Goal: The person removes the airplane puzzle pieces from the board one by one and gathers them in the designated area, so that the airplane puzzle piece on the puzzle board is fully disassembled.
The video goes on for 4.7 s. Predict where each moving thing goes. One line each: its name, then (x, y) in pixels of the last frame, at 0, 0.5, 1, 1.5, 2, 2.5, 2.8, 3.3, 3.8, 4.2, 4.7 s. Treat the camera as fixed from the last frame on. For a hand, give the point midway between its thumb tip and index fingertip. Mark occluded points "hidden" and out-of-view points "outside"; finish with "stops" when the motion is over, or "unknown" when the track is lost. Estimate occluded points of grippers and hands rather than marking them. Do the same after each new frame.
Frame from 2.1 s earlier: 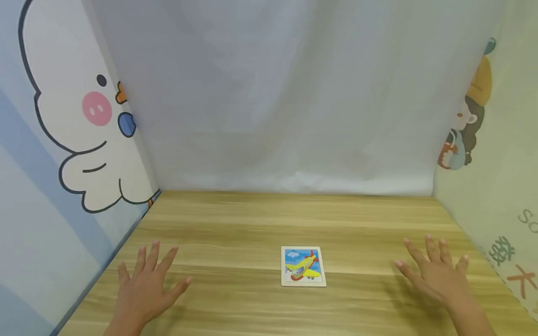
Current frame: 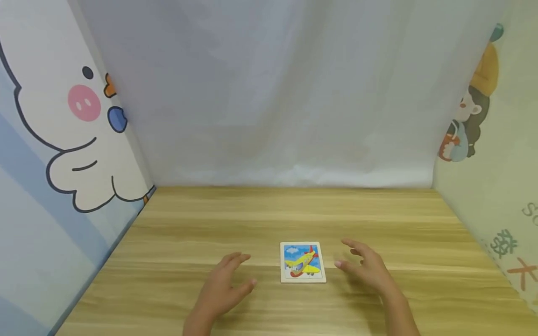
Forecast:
left hand: (251, 262) (260, 261) (274, 262) (281, 266) (293, 277) (298, 285) stops
right hand: (332, 245) (320, 245) (307, 242) (295, 240) (289, 241) (284, 245) (283, 247) (283, 247) (282, 245) stops

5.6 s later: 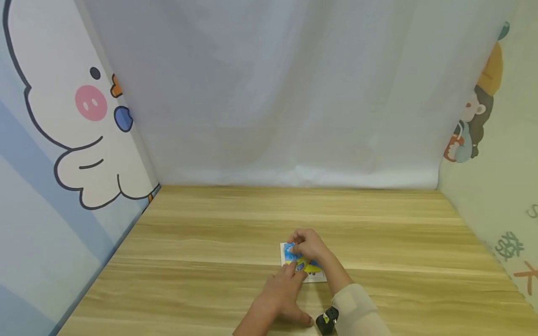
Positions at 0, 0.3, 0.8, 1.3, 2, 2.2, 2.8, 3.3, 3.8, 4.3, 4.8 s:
blue corner puzzle piece with cloud: (289, 250) (289, 249) (289, 249) (290, 248) (291, 246) (294, 245) (295, 246) (309, 245) (325, 242) stops
left hand: (303, 289) (303, 290) (302, 289) (303, 288) (302, 287) (303, 288) (303, 287) (308, 283) (315, 280) stops
right hand: (286, 242) (286, 242) (285, 242) (285, 242) (288, 239) (289, 237) (291, 239) (303, 237) (318, 234) (325, 232) (324, 234)

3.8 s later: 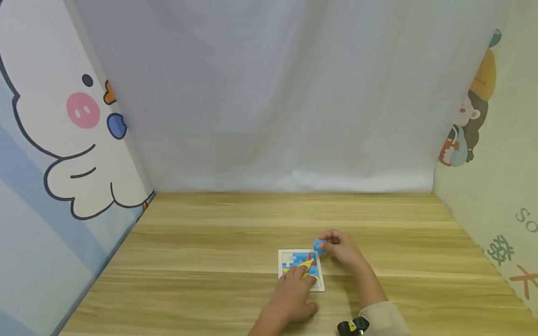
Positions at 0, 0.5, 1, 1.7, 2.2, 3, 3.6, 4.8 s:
right hand: (312, 238) (320, 236) (319, 238) (318, 235) (312, 238) (290, 246) (287, 254) (288, 251)

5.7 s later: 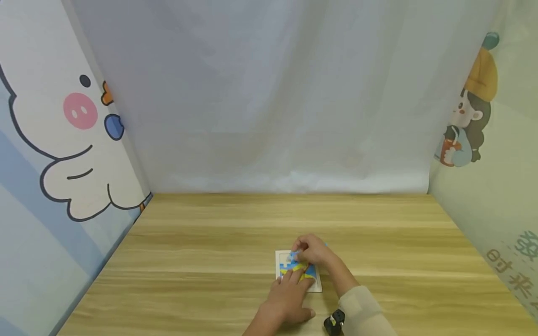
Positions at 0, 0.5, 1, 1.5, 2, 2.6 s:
blue sky edge puzzle piece: (294, 256) (293, 253) (298, 253) (310, 252) (325, 251) (341, 248)
left hand: (308, 288) (308, 289) (309, 285) (314, 284) (319, 290) unknown
right hand: (289, 250) (290, 245) (296, 244) (308, 245) (320, 244) (336, 240)

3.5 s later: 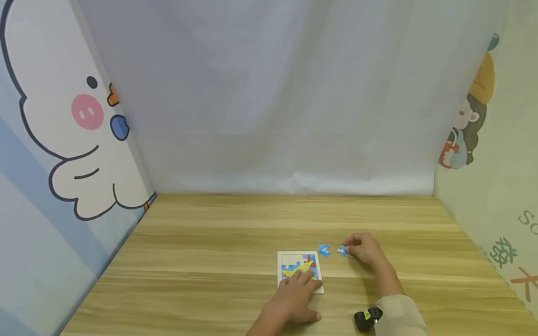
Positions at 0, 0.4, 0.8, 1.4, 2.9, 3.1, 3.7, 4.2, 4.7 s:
puzzle piece with red airplane tail: (310, 259) (310, 259) (310, 259) (310, 259) (308, 256) (308, 256) (313, 258) (333, 255) (353, 252)
left hand: (316, 291) (316, 291) (316, 290) (313, 289) (314, 290) (314, 290) (313, 290) (308, 291) (297, 296)
right hand: (338, 243) (336, 244) (326, 243) (305, 251) (306, 248) (306, 247) (311, 249) (329, 247) (347, 244)

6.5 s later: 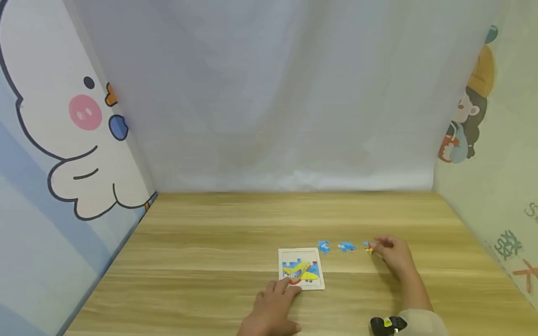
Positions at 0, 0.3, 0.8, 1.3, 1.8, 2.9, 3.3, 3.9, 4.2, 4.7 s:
puzzle piece with yellow wing tip: (288, 268) (288, 268) (288, 268) (288, 268) (288, 268) (288, 268) (288, 268) (288, 267) (286, 265) (298, 260)
right hand: (365, 239) (367, 243) (350, 250) (324, 249) (303, 251) (286, 263) (287, 263) (287, 259) (287, 256) (296, 252)

